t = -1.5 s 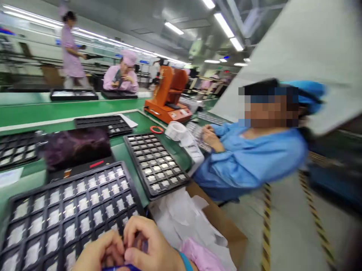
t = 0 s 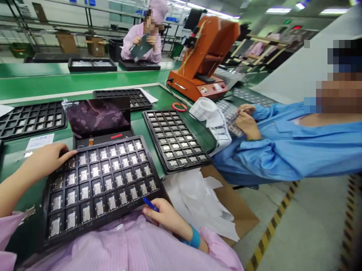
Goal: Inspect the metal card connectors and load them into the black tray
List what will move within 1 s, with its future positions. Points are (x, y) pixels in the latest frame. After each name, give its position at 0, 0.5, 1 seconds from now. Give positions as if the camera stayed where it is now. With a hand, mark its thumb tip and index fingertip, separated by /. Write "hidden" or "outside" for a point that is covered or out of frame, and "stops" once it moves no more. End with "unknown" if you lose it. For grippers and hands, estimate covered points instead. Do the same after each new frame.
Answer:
black tray of metal card connectors: (102, 188) (97, 187) (140, 172)
blue pen: (152, 205) (158, 198) (213, 166)
left hand: (78, 150)/(69, 156) (75, 151)/(69, 154) (116, 146)/(110, 141)
right hand: (141, 210)/(151, 219) (150, 197)/(154, 220) (200, 163)/(197, 171)

